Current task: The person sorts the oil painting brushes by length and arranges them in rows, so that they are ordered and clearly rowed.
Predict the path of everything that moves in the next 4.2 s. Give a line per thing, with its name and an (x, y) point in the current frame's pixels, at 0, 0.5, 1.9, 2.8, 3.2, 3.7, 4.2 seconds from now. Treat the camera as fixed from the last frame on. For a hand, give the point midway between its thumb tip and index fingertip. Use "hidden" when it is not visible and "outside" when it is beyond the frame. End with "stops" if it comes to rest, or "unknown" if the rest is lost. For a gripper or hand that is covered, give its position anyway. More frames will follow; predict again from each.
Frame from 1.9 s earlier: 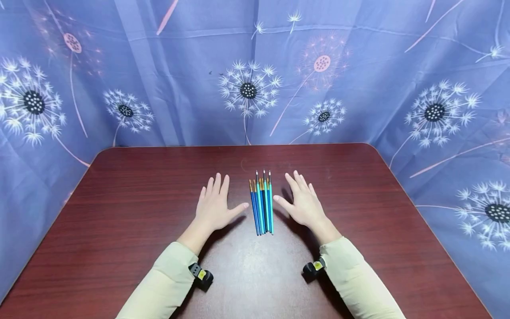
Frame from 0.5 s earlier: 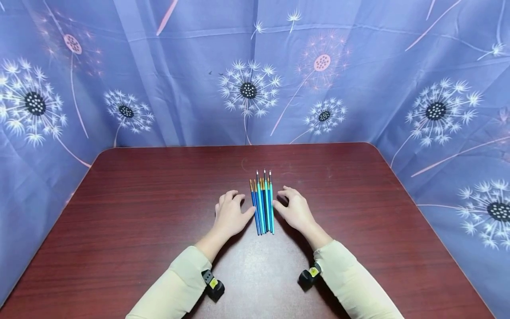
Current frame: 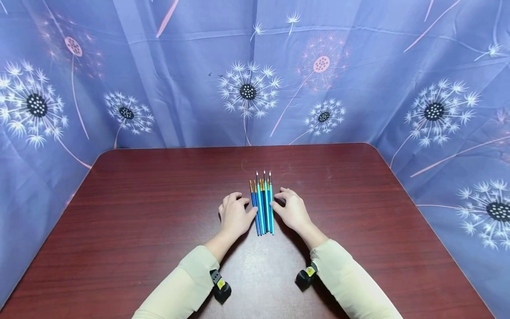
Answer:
thin blue paintbrush: (255, 208) (254, 209) (248, 205) (243, 200) (244, 196) (243, 194) (240, 189)
left hand: (256, 204) (256, 205) (252, 208) (247, 203) (246, 199) (245, 196) (242, 192)

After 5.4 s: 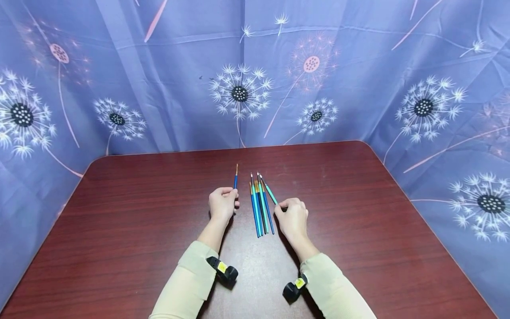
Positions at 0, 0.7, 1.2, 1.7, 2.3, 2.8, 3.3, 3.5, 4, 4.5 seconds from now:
thin blue paintbrush: (235, 190) (235, 188) (235, 183) (234, 179) (232, 174) stops
left hand: (238, 190) (237, 187) (238, 182) (237, 178) (235, 172) stops

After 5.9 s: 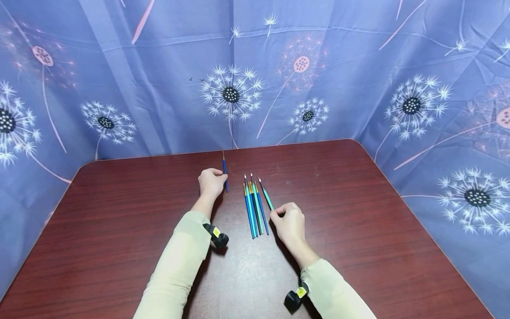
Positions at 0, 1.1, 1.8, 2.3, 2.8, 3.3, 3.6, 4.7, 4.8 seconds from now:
long teal paintbrush: (272, 208) (275, 213) (279, 216) (282, 215) (282, 215) (281, 215) (280, 215) (281, 220) (281, 220)
left hand: (227, 173) (241, 187) (248, 196) (248, 197) (250, 204) (250, 209) stops
right hand: (277, 214) (280, 218) (283, 218) (285, 219) (285, 219) (285, 219) (284, 220) (285, 224) (285, 225)

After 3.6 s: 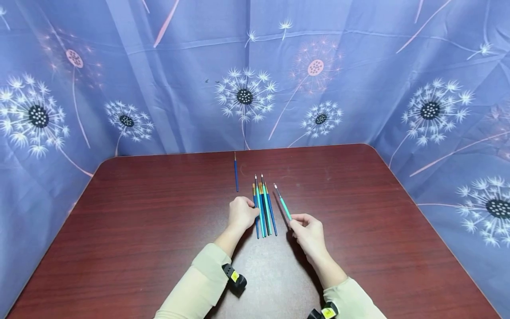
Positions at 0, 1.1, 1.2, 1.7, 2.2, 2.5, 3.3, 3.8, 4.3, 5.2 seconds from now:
long teal paintbrush: (289, 216) (290, 221) (290, 221) (291, 223) (291, 222) (291, 223) (293, 229) (294, 232) (293, 237) (289, 240)
right hand: (293, 221) (294, 226) (294, 226) (294, 227) (295, 227) (294, 227) (295, 231) (297, 234) (296, 239) (293, 245)

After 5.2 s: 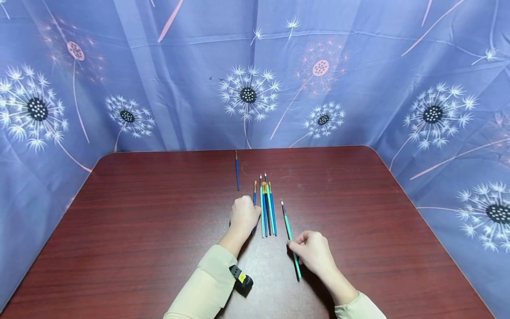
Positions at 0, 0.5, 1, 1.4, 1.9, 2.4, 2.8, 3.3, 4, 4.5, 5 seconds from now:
blue flat paintbrush: (254, 208) (255, 208) (255, 209) (254, 208) (253, 207) (253, 205) (253, 205) (253, 202) (251, 200) (249, 199) (246, 196)
left hand: (256, 209) (257, 209) (257, 210) (259, 208) (257, 206) (257, 206) (256, 206) (256, 207) (254, 199) (252, 200) (249, 198)
right hand: (294, 245) (295, 246) (295, 247) (295, 247) (295, 247) (295, 247) (295, 246) (294, 242) (290, 235) (289, 232) (286, 227)

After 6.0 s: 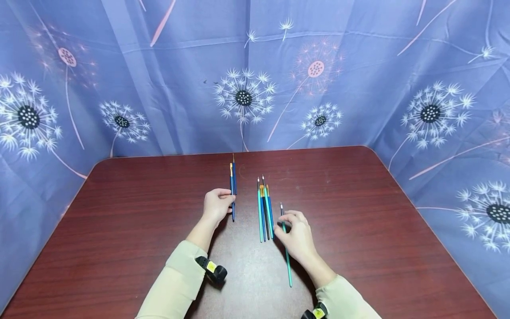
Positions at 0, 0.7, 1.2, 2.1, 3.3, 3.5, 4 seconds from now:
blue flat paintbrush: (233, 192) (227, 185) (227, 183) (227, 182) (227, 180) stops
left hand: (236, 194) (231, 187) (231, 185) (231, 185) (231, 181) stops
right hand: (279, 225) (277, 220) (276, 220) (277, 219) (280, 219) (280, 218) (282, 214)

